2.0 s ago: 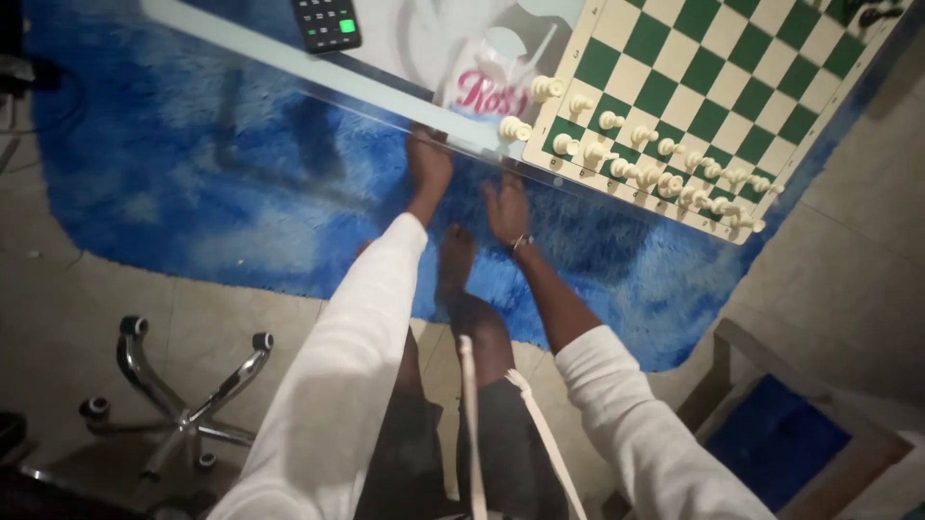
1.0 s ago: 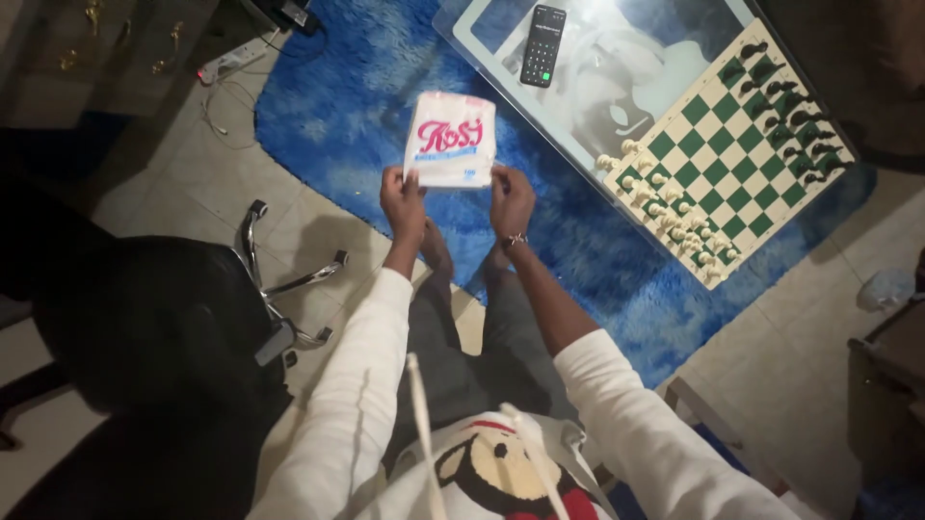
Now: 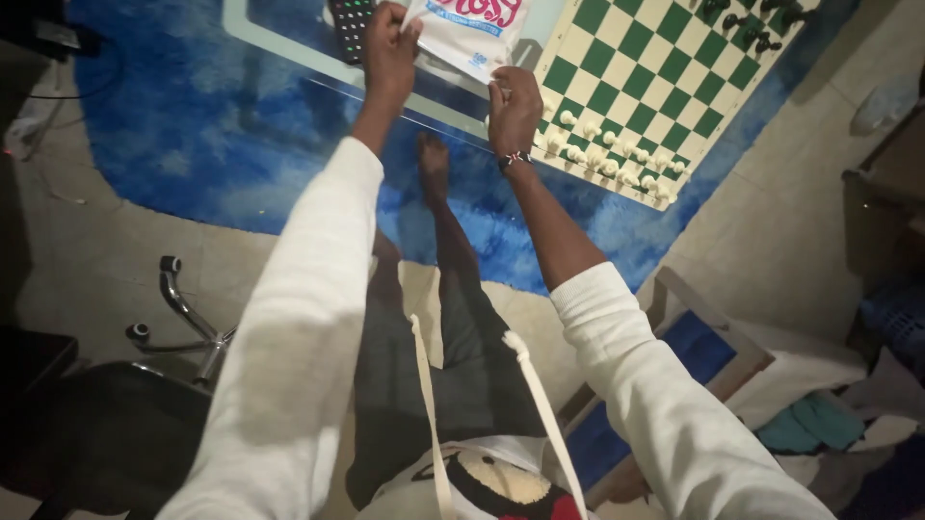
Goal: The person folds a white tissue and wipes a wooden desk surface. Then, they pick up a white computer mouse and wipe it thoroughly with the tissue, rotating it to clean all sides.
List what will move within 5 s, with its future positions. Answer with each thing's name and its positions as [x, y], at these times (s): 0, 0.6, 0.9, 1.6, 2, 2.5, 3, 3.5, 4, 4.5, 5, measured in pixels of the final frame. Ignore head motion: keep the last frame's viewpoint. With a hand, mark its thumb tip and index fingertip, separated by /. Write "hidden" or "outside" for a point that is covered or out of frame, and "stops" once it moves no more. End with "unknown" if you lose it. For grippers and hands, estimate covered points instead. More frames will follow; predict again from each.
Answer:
Rosy tissue packet: [468, 23] [469, 12] outside [440, 3] [428, 1] [676, 45] stops
folded white tissue: hidden hidden [464, 62] [454, 88] [423, 74] [430, 122] [314, 159] [112, 230] outside outside hidden
left hand: [419, 17]/[413, 20] [414, 27]/[386, 5] [453, 54]/[456, 65] [430, 63]/[434, 64] [393, 43]/[400, 37] [393, 91]/[424, 90] [260, 170]/[287, 147] [77, 231]/[101, 188] outside outside unknown
right hand: [493, 83]/[499, 69] [483, 77]/[485, 72] [472, 79]/[472, 67] [454, 79]/[465, 79] [422, 89]/[435, 83] [443, 161]/[450, 148] [380, 173]/[385, 155] [166, 245]/[163, 203] outside unknown

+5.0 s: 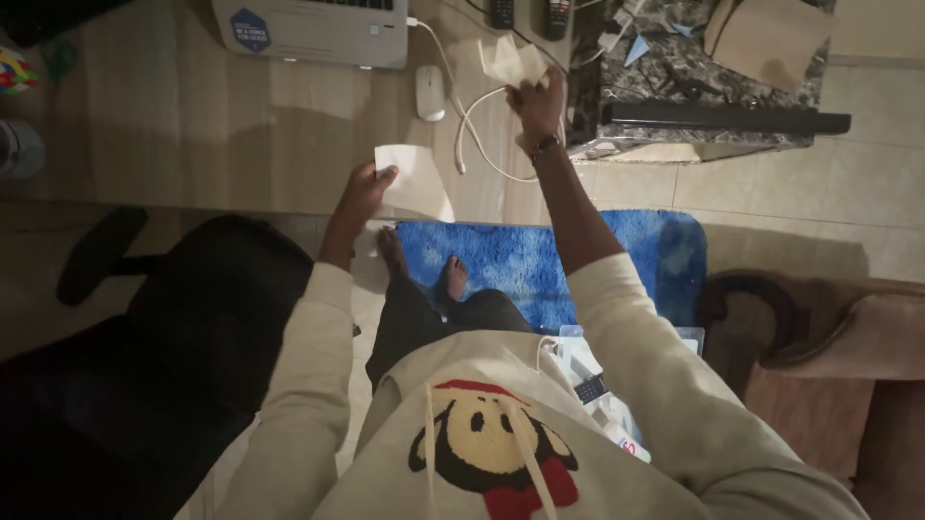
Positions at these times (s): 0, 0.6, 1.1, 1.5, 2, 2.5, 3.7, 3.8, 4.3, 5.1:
folded white tissue: [413, 181] [413, 163] [418, 155] [429, 172] [429, 173] [415, 172] [435, 177] [436, 177] [443, 178] [446, 168]
crumpled white tissue: [502, 62] [539, 107] stops
left hand: [392, 168]/[398, 169] [409, 150]/[401, 134] [405, 140]/[398, 131] [422, 155]/[415, 150] [409, 186]/[412, 172] [393, 184]/[403, 167] [407, 166]/[411, 165] [404, 168]/[409, 165] [407, 187]/[422, 176] [447, 180]/[442, 180]
right hand: [523, 80]/[534, 62] [422, 147]/[420, 124] [428, 147]/[427, 106] [444, 149]/[435, 144] [462, 178]/[445, 163] [432, 193]/[422, 172] [449, 184]/[455, 148] [455, 176]/[456, 158] [456, 173]/[468, 135] [454, 165]/[449, 165]

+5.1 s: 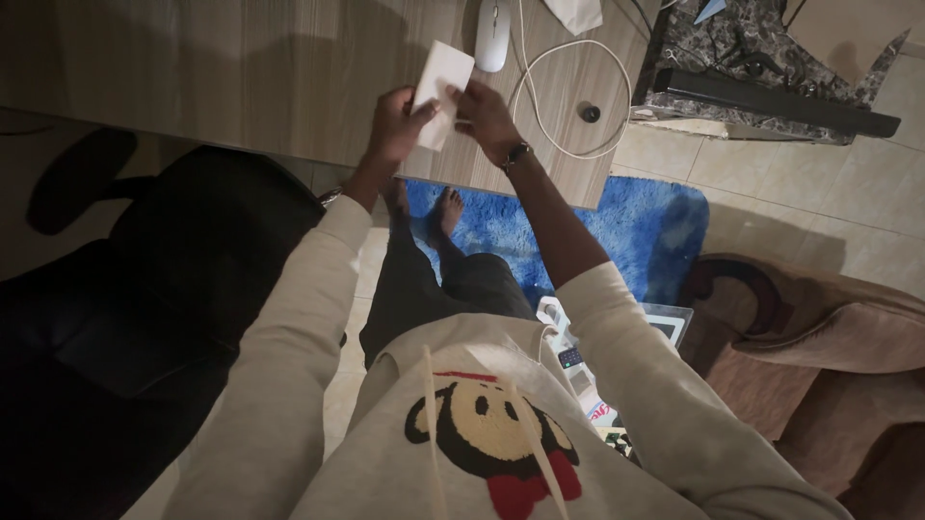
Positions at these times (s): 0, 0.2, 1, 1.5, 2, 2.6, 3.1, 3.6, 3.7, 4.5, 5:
folded white tissue: [441, 91] [446, 95] [458, 111] [452, 119] [446, 117] [537, 139] [536, 120] [567, 122] [548, 150] [462, 61] [418, 52]
left hand: [440, 106]/[434, 105] [436, 95]/[425, 115] [433, 103]/[440, 97] [431, 98]/[429, 87] [442, 127]/[445, 119] [330, 80]/[285, 53] [339, 70]/[288, 45] [344, 70]/[296, 37] [343, 59]/[297, 35] [325, 51]/[294, 28] [319, 48]/[292, 21]
right hand: [451, 89]/[445, 88] [450, 96]/[445, 93] [473, 94]/[464, 82] [455, 125]/[458, 104] [460, 146]/[454, 108] [510, 153]/[529, 131] [535, 151]/[556, 125] [551, 139]/[565, 114] [529, 171]/[533, 142] [454, 83]/[452, 50] [408, 85]/[402, 51]

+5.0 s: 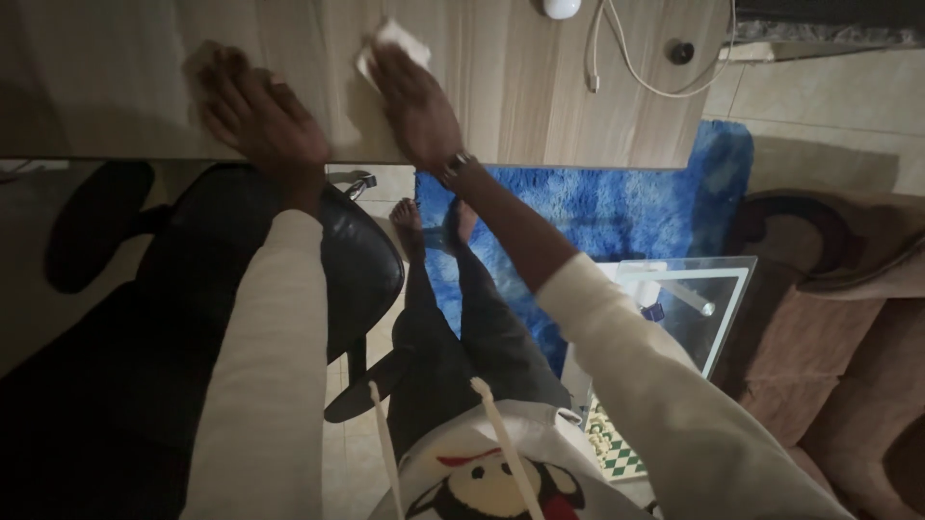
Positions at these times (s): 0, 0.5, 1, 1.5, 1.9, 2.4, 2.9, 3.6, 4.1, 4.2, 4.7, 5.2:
folded white tissue: [393, 53] [403, 36] [414, 18] [417, 41] [385, 36] outside outside outside outside outside outside [178, 106]
left hand: [273, 77]/[235, 46] [273, 95]/[235, 63] [270, 92]/[234, 59] [265, 82]/[226, 49] [265, 87]/[228, 50] [270, 86]/[233, 52] [257, 101]/[192, 95] [175, 146]/[130, 173] [132, 152]/[93, 180] [133, 150]/[94, 175] [137, 154]/[108, 175] [140, 157]/[104, 173]
right hand: [387, 95]/[373, 55] [374, 32]/[382, 35] [406, 49]/[399, 9] [419, 84]/[411, 49] [382, 79]/[366, 38] [469, 22]/outside [404, 23]/outside outside outside outside [196, 2]/outside [220, 109]/[168, 125]

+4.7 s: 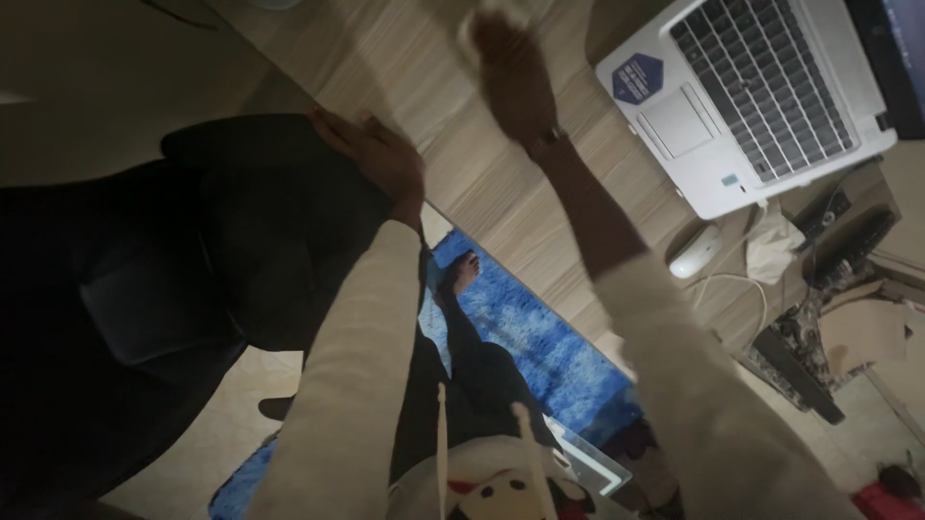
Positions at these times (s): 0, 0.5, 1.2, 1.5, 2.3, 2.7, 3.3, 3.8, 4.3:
folded white tissue: [491, 29] [426, 114] [526, 166] [552, 119] [583, 198] [634, 256] [583, 308] [585, 309] [647, 286]
white computer mouse: [695, 251] [695, 251] [695, 251] [695, 251] [695, 251] [695, 251] [705, 241] [683, 243] [710, 270]
left hand: [361, 114]/[317, 104] [363, 118]/[317, 102] [378, 127]/[333, 111] [384, 126]/[333, 111] [380, 82]/[318, 72] [516, 179]/[504, 149] [647, 231]/[645, 185] [622, 231]/[634, 199] [647, 234]/[635, 224]
right hand: [486, 69]/[482, 40] [446, 137]/[411, 120] [506, 203]/[515, 167] [508, 148]/[543, 117] [545, 220]/[571, 195] [609, 270]/[627, 249] [574, 325]/[581, 308] [582, 322]/[585, 309] [637, 292]/[656, 276]

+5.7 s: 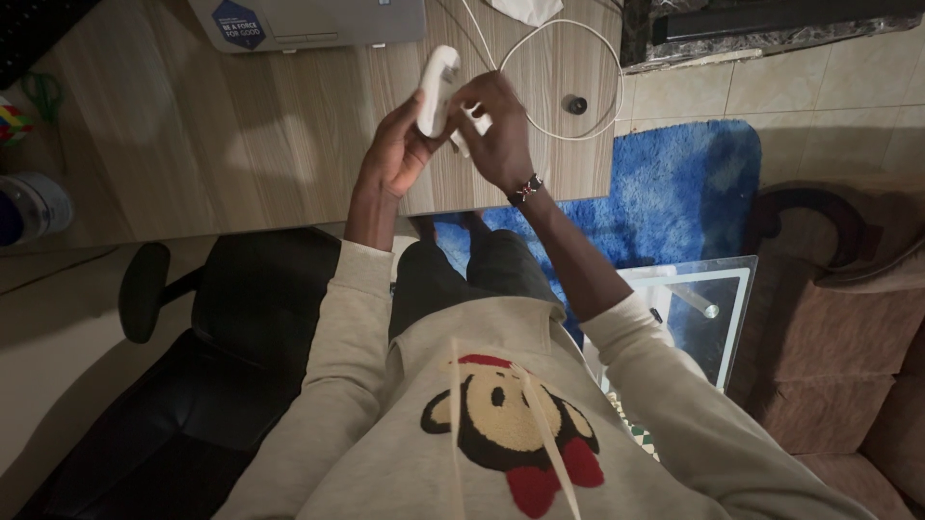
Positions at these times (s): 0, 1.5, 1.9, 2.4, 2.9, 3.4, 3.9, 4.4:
folded white tissue: [471, 127] [393, 119] [392, 75] [400, 130] [422, 111] [425, 113] [410, 135] [409, 118]
white computer mouse: [437, 91] [371, 114] [386, 126] [387, 113] [384, 124] [396, 115] [389, 104] [384, 120]
left hand: [415, 98]/[441, 92] [361, 75]/[375, 44] [370, 80]/[370, 48] [375, 80]/[379, 52] [368, 64]/[409, 61] [382, 76]/[385, 46] [371, 70]/[400, 42] [371, 79]/[392, 47]
right hand: [453, 118]/[456, 108] [375, 128]/[374, 113] [392, 96]/[390, 82] [395, 125]/[391, 112] [419, 116]/[424, 97] [413, 108]/[420, 101] [399, 121]/[386, 102] [391, 123]/[389, 112]

